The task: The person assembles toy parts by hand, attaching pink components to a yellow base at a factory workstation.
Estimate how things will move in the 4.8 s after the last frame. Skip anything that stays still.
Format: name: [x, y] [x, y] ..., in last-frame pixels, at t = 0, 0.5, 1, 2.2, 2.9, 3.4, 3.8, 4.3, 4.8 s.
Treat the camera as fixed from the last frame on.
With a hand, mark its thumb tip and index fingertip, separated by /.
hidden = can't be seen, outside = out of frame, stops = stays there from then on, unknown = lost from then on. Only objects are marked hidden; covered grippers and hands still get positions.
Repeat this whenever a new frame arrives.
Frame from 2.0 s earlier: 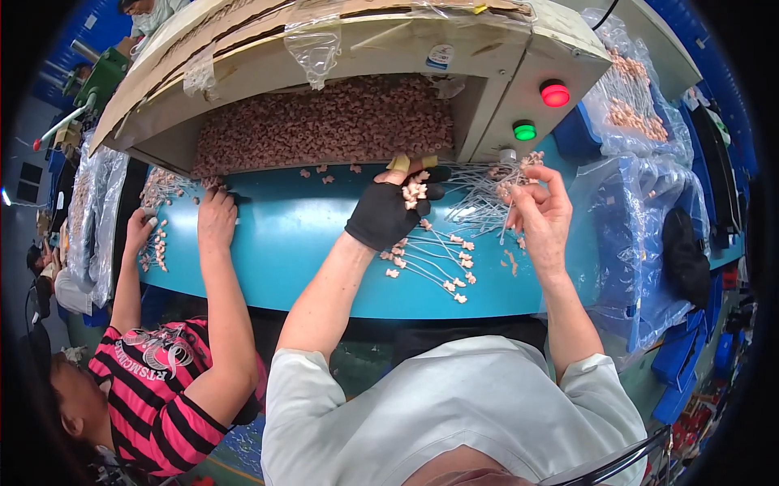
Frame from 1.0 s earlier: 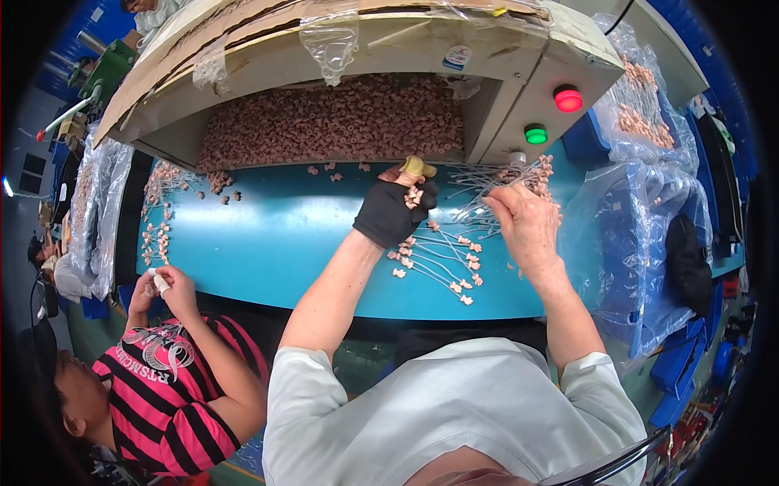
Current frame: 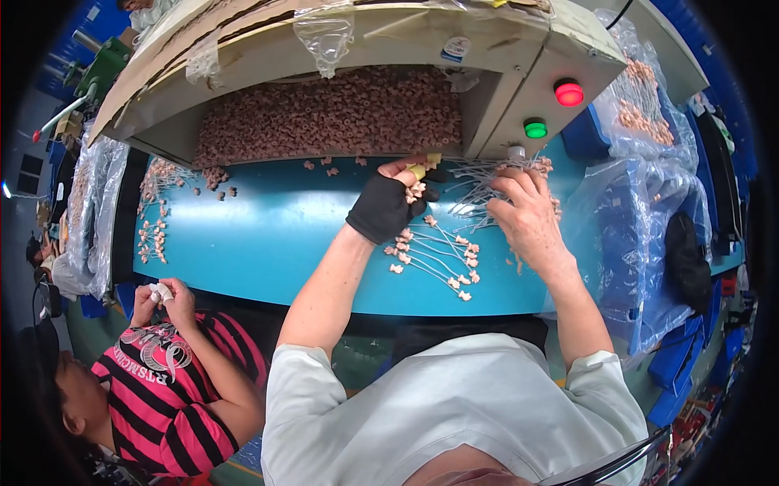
handful of small pink toy parts: [414, 192] [414, 194] [418, 198] [423, 205] [423, 203] [405, 210] [390, 215] [370, 222] [422, 178]
thin grey stick with pink end: hidden hidden [508, 168] [464, 189] [460, 187] [459, 195] [467, 218] hidden hidden
left hand: [417, 179]/[431, 164] [421, 179]/[437, 167] [430, 181]/[444, 174] [433, 192]/[448, 180] [435, 188]/[450, 178] [445, 196]/[453, 191] [454, 214]/[461, 215] [375, 193]/[396, 190] [422, 169]/[435, 160]
right hand: [501, 215]/[499, 208] [507, 182]/[506, 174] [511, 157]/[498, 156] [465, 192]/[460, 194] [467, 196]/[464, 194] [468, 201]/[465, 196] [464, 227]/[465, 221] [491, 203]/[488, 194] [477, 188]/[471, 174]

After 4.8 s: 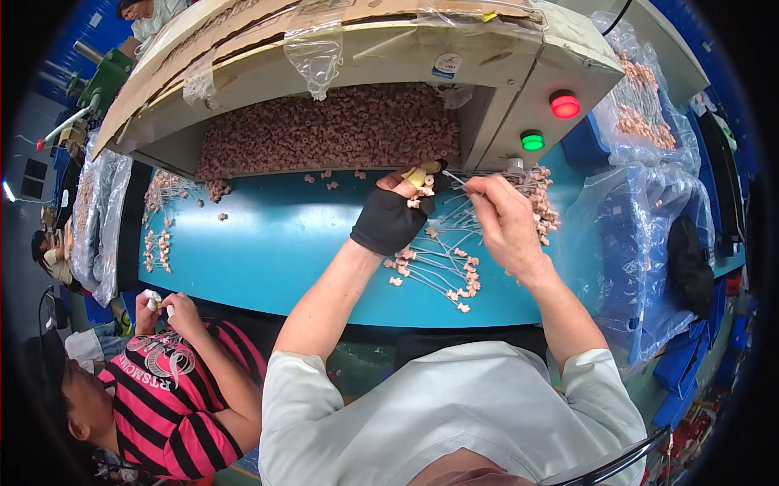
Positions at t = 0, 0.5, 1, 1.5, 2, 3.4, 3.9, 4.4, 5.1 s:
handful of small pink toy parts: [421, 192] [424, 203] [418, 207] [418, 213] [420, 226] [401, 198] [411, 215] [412, 218] [418, 230]
thin grey stick with pink end: [460, 181] [449, 184] [447, 179] [446, 191] [452, 205] hidden hidden hidden hidden
thin grey stick with pink end: hidden hidden hidden hidden hidden hidden [451, 189] [449, 190] [451, 207]
left hand: [421, 183]/[434, 173] [427, 189]/[439, 180] [426, 188]/[432, 181] [425, 197]/[431, 188] [435, 207]/[440, 203] [397, 171]/[410, 162] [419, 188]/[432, 182] [417, 189]/[431, 183] [432, 202]/[440, 202]
right hand: [475, 201]/[470, 187] [446, 193]/[446, 183] [453, 190]/[446, 186] [460, 202]/[456, 192] [460, 214]/[455, 205] [532, 185]/[529, 174] [467, 202]/[461, 191] [468, 204]/[460, 192] [466, 224]/[459, 213]

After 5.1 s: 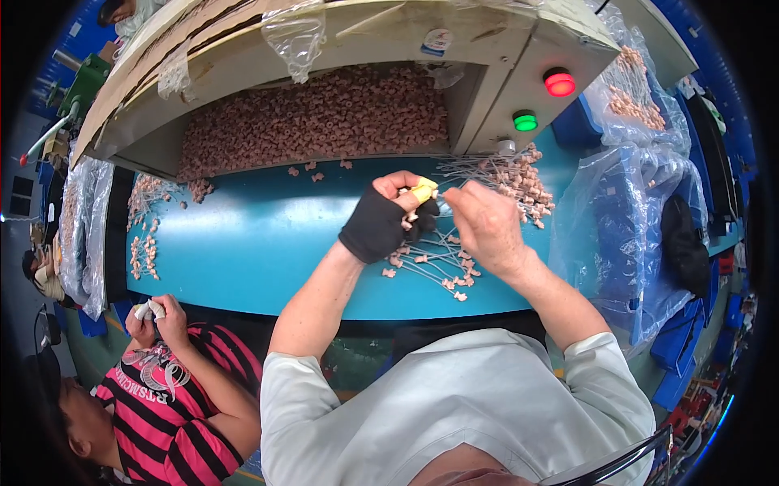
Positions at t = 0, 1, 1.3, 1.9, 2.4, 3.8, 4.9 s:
handful of small pink toy parts: [409, 220] [403, 208] [409, 212] [407, 210] [409, 212] [403, 185] hidden
thin grey stick with pink end: hidden [466, 178] [443, 181] [439, 182] [443, 184] hidden hidden
left hand: [422, 191]/[430, 190] [418, 182]/[425, 169] [424, 189]/[432, 175] [419, 184]/[434, 176] [425, 183]/[433, 182] [402, 174]/[412, 162] [408, 176]/[417, 159]
right hand: [458, 211]/[451, 201] [482, 193]/[477, 180] [460, 198]/[453, 184] [459, 196]/[452, 184] [456, 190]/[456, 185] [491, 180]/[490, 176] [480, 188]/[477, 177]

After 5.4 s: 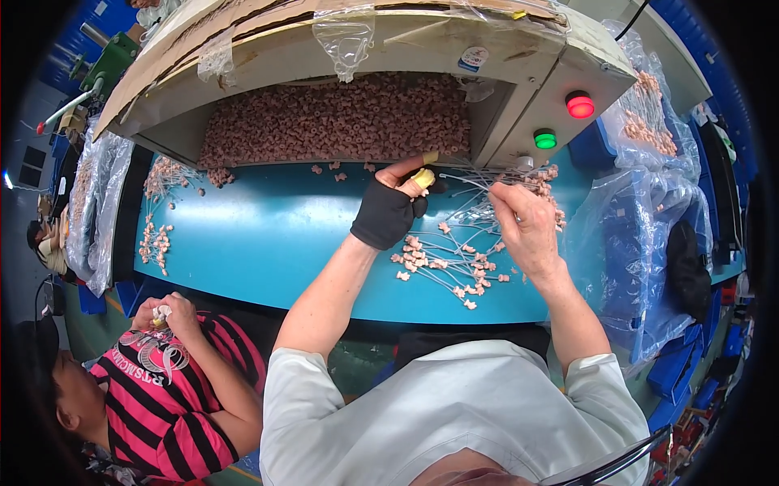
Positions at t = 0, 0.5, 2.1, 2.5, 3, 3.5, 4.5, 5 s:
thin grey stick with pink end: [477, 183] [467, 183] [465, 203] [459, 219] hidden hidden hidden hidden
thin grey stick with pink end: hidden hidden hidden hidden [469, 205] [474, 205] [461, 191] [459, 203]
left hand: [427, 180]/[439, 171] [426, 172]/[433, 177] [443, 200]/[454, 194] [417, 187]/[426, 166] [450, 214]/[460, 198] [425, 189]/[431, 180] [429, 200]/[449, 187] [443, 201]/[453, 200]
right hand: [495, 200]/[493, 191] [486, 205]/[483, 192] [478, 220]/[472, 207] [476, 230]/[470, 219] [476, 219]/[475, 207] [491, 208]/[489, 202] [474, 204]/[471, 193] [474, 218]/[467, 207]

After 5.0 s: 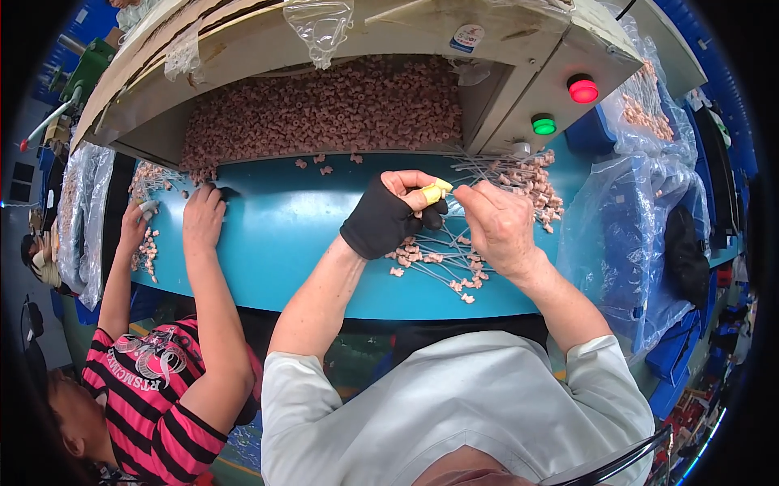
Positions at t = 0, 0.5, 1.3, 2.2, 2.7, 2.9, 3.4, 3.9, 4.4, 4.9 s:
thin grey stick with pink end: [453, 192] [440, 248] hidden hidden hidden hidden hidden hidden hidden hidden
thin grey stick with pink end: hidden hidden [457, 163] [456, 168] [449, 180] [452, 189] [451, 208] hidden hidden hidden
left hand: [436, 191]/[446, 189] [397, 172]/[408, 151] [410, 177]/[421, 145] [420, 169]/[433, 160] [427, 180]/[435, 171] [431, 190]/[439, 181] [413, 177]/[421, 161] [414, 169]/[426, 148] [425, 173]/[433, 148] [428, 173]/[436, 170]
right hand: [469, 208]/[461, 197] [456, 253]/[451, 244] [440, 181]/[444, 174] [466, 181]/[459, 165] [466, 193]/[457, 181] [467, 199]/[460, 191] [456, 224]/[453, 212] [476, 198]/[466, 185] [447, 187]/[439, 171] [443, 180]/[448, 176]

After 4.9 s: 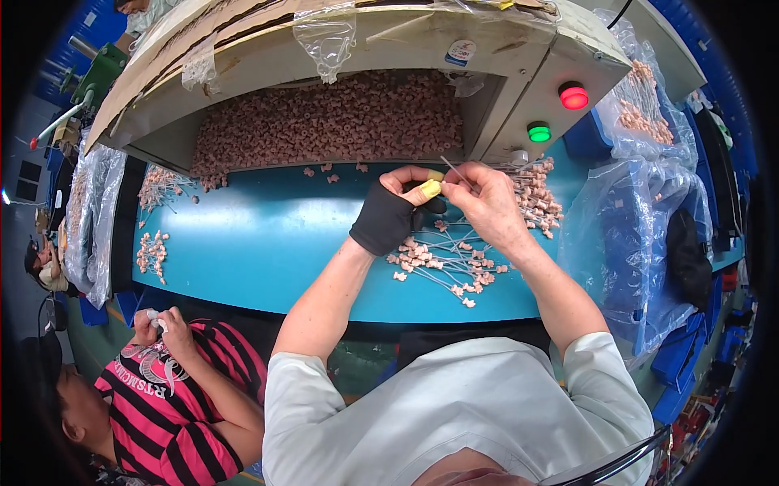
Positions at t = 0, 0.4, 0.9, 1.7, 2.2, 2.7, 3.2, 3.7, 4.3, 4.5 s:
thin grey stick with pink end: [458, 174] [449, 182] [451, 196] hidden hidden hidden hidden hidden hidden hidden
thin grey stick with pink end: hidden hidden hidden hidden hidden [461, 176] [445, 175] [445, 180] [458, 220] [458, 223]
left hand: [432, 181]/[439, 178] [427, 178]/[433, 177] [436, 196]/[441, 191] [400, 173]/[413, 144] [419, 174]/[426, 148] [412, 168]/[422, 158] [423, 179]/[435, 170] [428, 185]/[436, 180] [434, 208]/[439, 207] [421, 235]/[430, 231]
right hand: [446, 188]/[451, 184] [466, 194]/[458, 182] [470, 209]/[459, 200] [484, 190]/[484, 183] [479, 190]/[476, 179] [477, 188]/[471, 175] [463, 188]/[453, 175] [463, 197]/[455, 185] [477, 222]/[473, 208] [488, 231]/[479, 222]

